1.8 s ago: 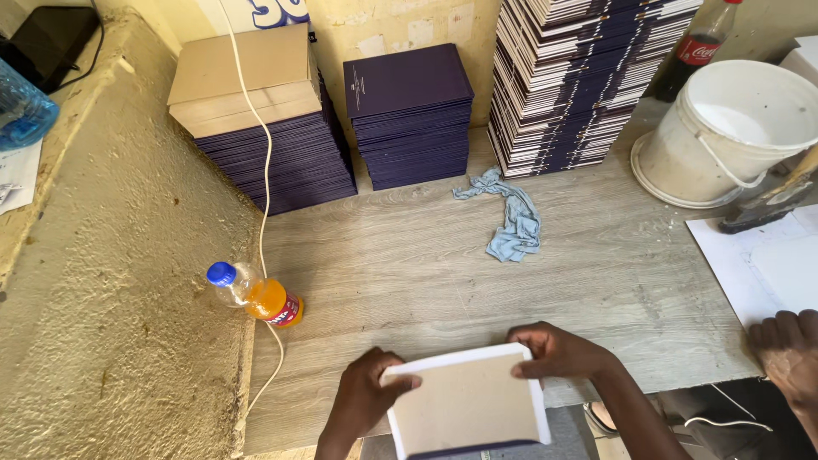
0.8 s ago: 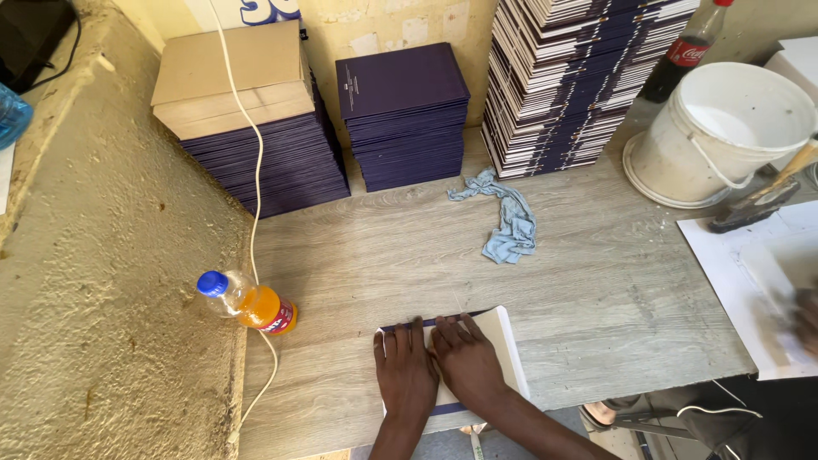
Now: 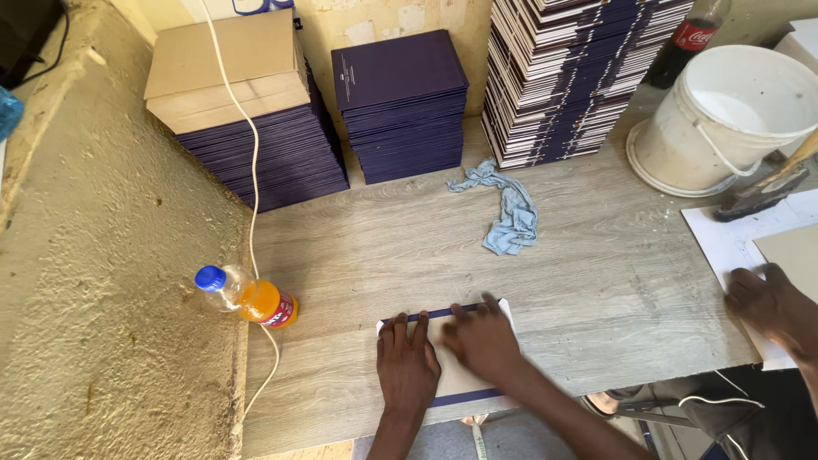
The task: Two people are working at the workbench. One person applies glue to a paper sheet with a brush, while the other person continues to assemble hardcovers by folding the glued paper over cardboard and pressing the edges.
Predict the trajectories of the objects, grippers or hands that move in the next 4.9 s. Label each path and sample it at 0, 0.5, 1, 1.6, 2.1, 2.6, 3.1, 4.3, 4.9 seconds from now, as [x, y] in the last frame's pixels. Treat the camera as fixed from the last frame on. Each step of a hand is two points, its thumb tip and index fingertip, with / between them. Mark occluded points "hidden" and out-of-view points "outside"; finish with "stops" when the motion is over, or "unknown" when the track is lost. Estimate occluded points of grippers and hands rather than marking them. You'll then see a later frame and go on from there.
cardboard cover wrapped in navy paper: [449, 356] [455, 357] [454, 355] [456, 357] [453, 357] [473, 412] [462, 392] [467, 391] [468, 387]
light blue cloth rag: [510, 210] [510, 210] [490, 217] [428, 279] [417, 284] [366, 283] stops
left hand: [424, 349]/[423, 321] [425, 346]/[425, 320] [426, 346]/[425, 320] [426, 346]/[422, 318] [429, 347]/[427, 337] [460, 444]/[437, 414] [418, 383]/[421, 372] [409, 356]/[410, 341] [410, 351]/[417, 335]
right hand: [439, 349]/[453, 342] [441, 288]/[440, 285] [485, 253]/[496, 233] [463, 321]/[459, 320] [456, 313]/[448, 317] [454, 344]/[477, 352] [485, 336]/[476, 326] [496, 323]/[498, 332] [508, 326]/[513, 340]

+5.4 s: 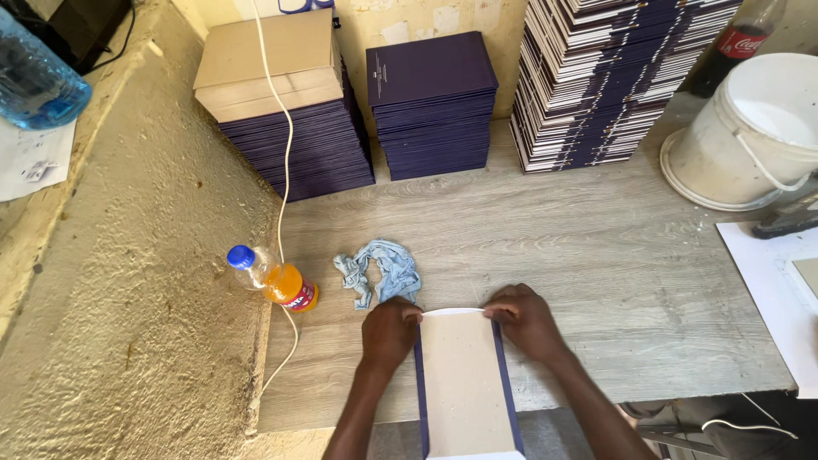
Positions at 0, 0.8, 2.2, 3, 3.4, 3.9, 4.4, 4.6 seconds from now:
cardboard cover wrapped in navy paper: [465, 385] [465, 392] [481, 413] [464, 401] [464, 389] [472, 389] stops
left hand: [419, 325]/[423, 324] [439, 361]/[441, 325] unknown
right hand: [489, 322]/[486, 320] [420, 309]/[401, 303] [488, 382]/[498, 362] [497, 341]/[493, 339] [505, 336]/[496, 333] [509, 332]/[503, 334] [516, 328]/[513, 331] [519, 331]/[515, 331]

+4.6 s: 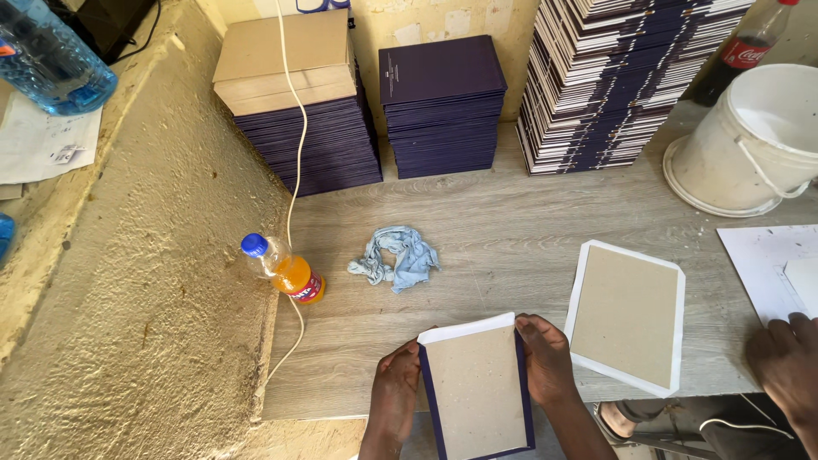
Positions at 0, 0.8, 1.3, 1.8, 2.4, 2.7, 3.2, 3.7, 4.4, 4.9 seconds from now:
cardboard cover wrapped in navy paper: [477, 390] [455, 368] [439, 376] [436, 386] [435, 384] [435, 385] [434, 383] [500, 337] [442, 69] [442, 69]
light blue cloth rag: [401, 257] [401, 257] [401, 257] [404, 283] [444, 276] [392, 267] [378, 252] stops
left hand: [418, 356]/[425, 348] [407, 320]/[416, 316] [407, 337]/[410, 313] [413, 343]/[419, 324] [413, 342]/[419, 328] [420, 347]/[423, 341] [397, 357]/[393, 338] [385, 362]/[389, 352] [403, 359]/[405, 352] [600, 392]/[602, 355]
right hand: [522, 330]/[518, 329] [480, 309]/[473, 308] [447, 342]/[452, 331] [425, 319]/[434, 327] [469, 326]/[465, 334] [412, 315]/[405, 324] [502, 423]/[494, 446] [530, 372]/[526, 378] [462, 255]/[448, 259] [658, 370]/[674, 365]

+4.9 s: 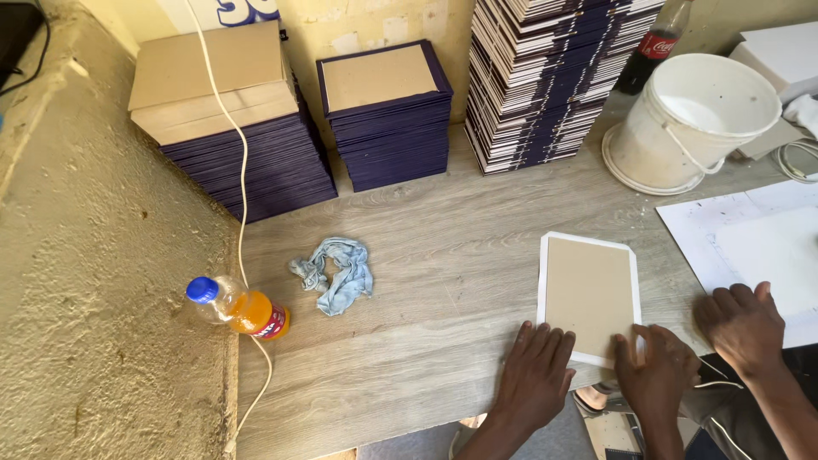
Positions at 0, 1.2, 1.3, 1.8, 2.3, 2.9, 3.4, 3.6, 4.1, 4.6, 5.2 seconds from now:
cardboard cover wrapped in navy paper: [589, 299] [512, 360] [469, 396] [436, 363] [437, 363] [435, 367] [439, 367] [439, 364] [439, 364] [440, 357] [455, 395]
light blue cloth rag: [339, 273] [339, 273] [339, 273] [339, 273] [339, 273] [339, 273] [335, 268] [364, 274] [402, 280] [459, 262] [442, 210]
left hand: [574, 380]/[572, 344] [393, 354]/[402, 327] [402, 393]/[399, 349] [390, 346]/[381, 327] [406, 350]/[404, 323] [413, 348]/[414, 323] [415, 350]/[414, 322] [413, 348]/[411, 323] [414, 347]/[412, 319] [468, 412]/[462, 441] [416, 439]/[413, 430]
right hand: [620, 347]/[634, 340] [599, 371]/[597, 370] [545, 372]/[546, 377] [473, 321]/[477, 316] [423, 340]/[420, 335] [437, 360]/[435, 344] [367, 305]/[330, 307] [399, 312]/[396, 313] [441, 318]/[430, 326] [479, 306]/[470, 302] [476, 319]/[449, 299]

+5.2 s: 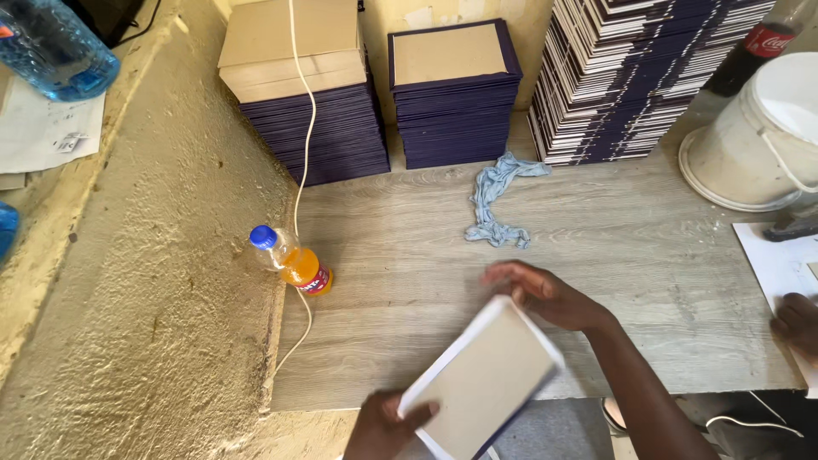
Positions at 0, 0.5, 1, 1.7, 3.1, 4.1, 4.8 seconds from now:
cardboard cover wrapped in navy paper: [482, 381] [476, 349] [471, 346] [478, 348] [476, 349] [476, 348] [459, 376]
light blue cloth rag: [493, 197] [493, 197] [493, 197] [493, 197] [493, 197] [456, 233] [432, 209]
left hand: [439, 415]/[436, 406] [438, 321]/[423, 310] [439, 323]/[440, 313] [446, 330]/[444, 307] [450, 336]/[455, 308] [449, 334]/[448, 319] [420, 440]/[420, 433]
right hand: [514, 309]/[489, 286] [512, 321]/[517, 322] [446, 329]/[456, 313] [505, 315]/[524, 315] [490, 311]/[490, 311] [470, 304]/[470, 301] [473, 336]/[493, 341]

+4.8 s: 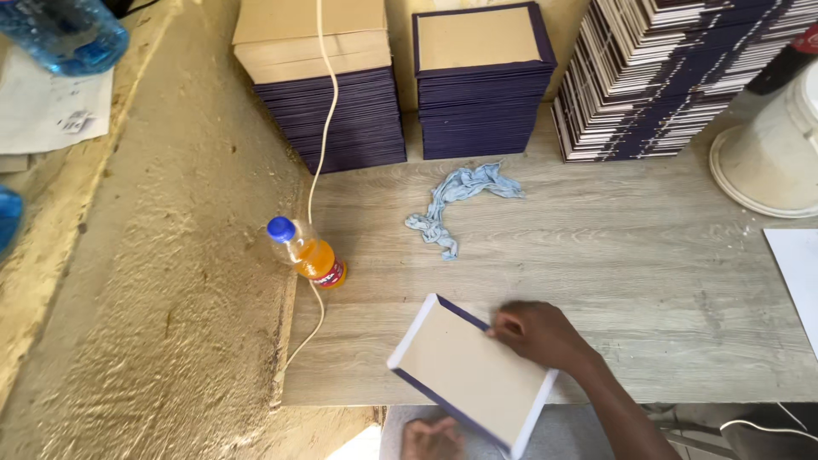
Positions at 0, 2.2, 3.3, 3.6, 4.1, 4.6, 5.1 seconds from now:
cardboard cover wrapped in navy paper: [474, 373] [426, 397] [439, 377] stops
light blue cloth rag: [452, 199] [452, 199] [511, 310] [555, 278] [555, 295] [554, 268] [506, 315]
left hand: [433, 436]/[433, 429] [527, 458]/[532, 438] [439, 350]/[417, 320] [441, 344]/[421, 318] [447, 344]/[422, 315] [433, 349]/[424, 317] [450, 354]/[428, 322]
right hand: [491, 334]/[511, 339] [520, 302]/[506, 281] [484, 330]/[490, 340] [537, 295]/[535, 301] [523, 316]/[531, 327] [528, 283]/[534, 295] [513, 322]/[508, 328]

